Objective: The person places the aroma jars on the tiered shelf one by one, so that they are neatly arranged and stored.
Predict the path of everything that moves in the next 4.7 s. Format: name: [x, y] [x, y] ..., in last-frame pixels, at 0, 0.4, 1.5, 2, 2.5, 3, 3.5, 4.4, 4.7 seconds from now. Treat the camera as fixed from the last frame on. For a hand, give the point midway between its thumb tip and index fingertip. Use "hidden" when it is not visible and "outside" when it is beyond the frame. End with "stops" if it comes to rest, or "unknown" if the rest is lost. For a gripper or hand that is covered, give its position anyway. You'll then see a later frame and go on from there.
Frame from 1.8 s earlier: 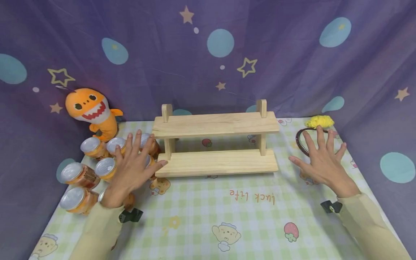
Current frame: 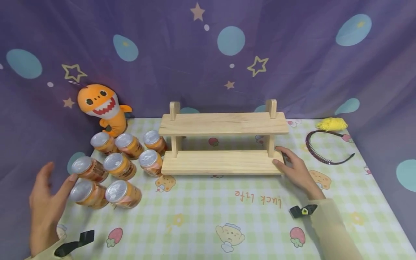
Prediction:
orange aroma jar with silver lid: [88, 194] [88, 194] [90, 193] [90, 194] [85, 188] [89, 172] [115, 152] [178, 127] [191, 123]
left hand: [57, 170] [64, 179] [81, 189] [79, 191] [70, 184] [76, 166] [101, 142] [169, 118] [184, 114]

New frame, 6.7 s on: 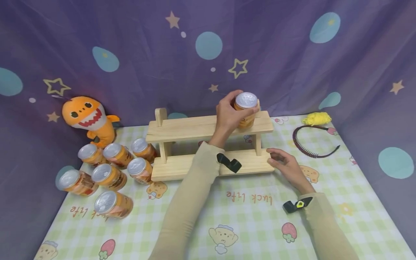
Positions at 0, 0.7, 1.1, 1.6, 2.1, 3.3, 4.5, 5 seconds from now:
orange aroma jar with silver lid: [114, 204] [114, 204] [114, 204] [114, 204] [114, 204] [114, 204] [110, 204] [106, 200]
left hand: [246, 100] [246, 99] [230, 101] [198, 111] [156, 128] [97, 187] [106, 199] [103, 194]

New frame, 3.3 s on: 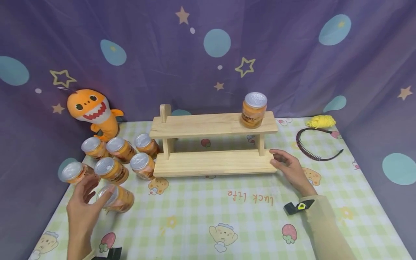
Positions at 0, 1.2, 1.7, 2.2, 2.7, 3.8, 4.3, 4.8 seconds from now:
orange aroma jar with silver lid: [116, 199] [115, 198] [113, 193] [112, 182] [121, 169] [157, 134] [178, 124] [202, 116]
left hand: [100, 181] [109, 193] [106, 188] [105, 178] [115, 162] [153, 127] [176, 116] [201, 108]

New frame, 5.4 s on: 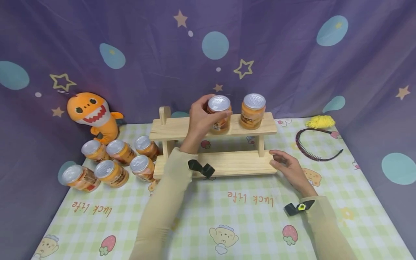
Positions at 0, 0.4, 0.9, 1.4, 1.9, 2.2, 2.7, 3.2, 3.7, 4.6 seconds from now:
left hand: [220, 105] [225, 104] [227, 103] [201, 102] [157, 117] [135, 130] [97, 149] [49, 163] [51, 174] [72, 172]

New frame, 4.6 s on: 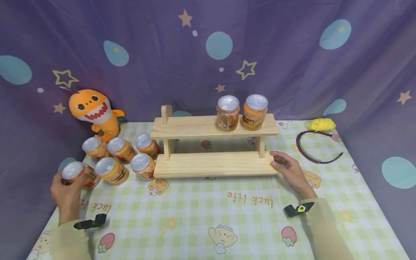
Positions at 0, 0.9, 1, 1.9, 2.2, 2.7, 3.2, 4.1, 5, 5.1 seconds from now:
orange aroma jar with silver lid: [81, 175] [70, 176] [67, 173] [70, 155] [81, 148] [113, 132] [155, 120] [196, 114] [200, 114] [201, 114]
left hand: [73, 169] [63, 169] [59, 167] [63, 146] [74, 139] [106, 121] [150, 111] [194, 105] [192, 103] [187, 102]

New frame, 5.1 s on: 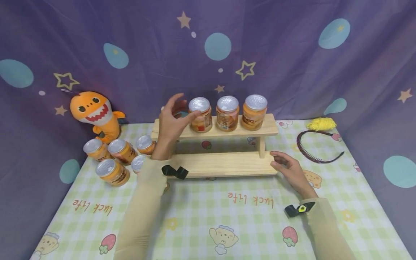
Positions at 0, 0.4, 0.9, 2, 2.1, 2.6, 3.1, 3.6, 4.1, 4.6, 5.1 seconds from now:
orange aroma jar with silver lid: [113, 173] [113, 173] [113, 173] [113, 173] [113, 173] [110, 173] [110, 174] [104, 172] [103, 162] [109, 147] [127, 132]
left hand: [186, 103] [157, 103] [108, 115] [93, 160] [96, 162] [105, 165] [105, 166] [100, 165] [98, 156] [109, 138] [125, 122]

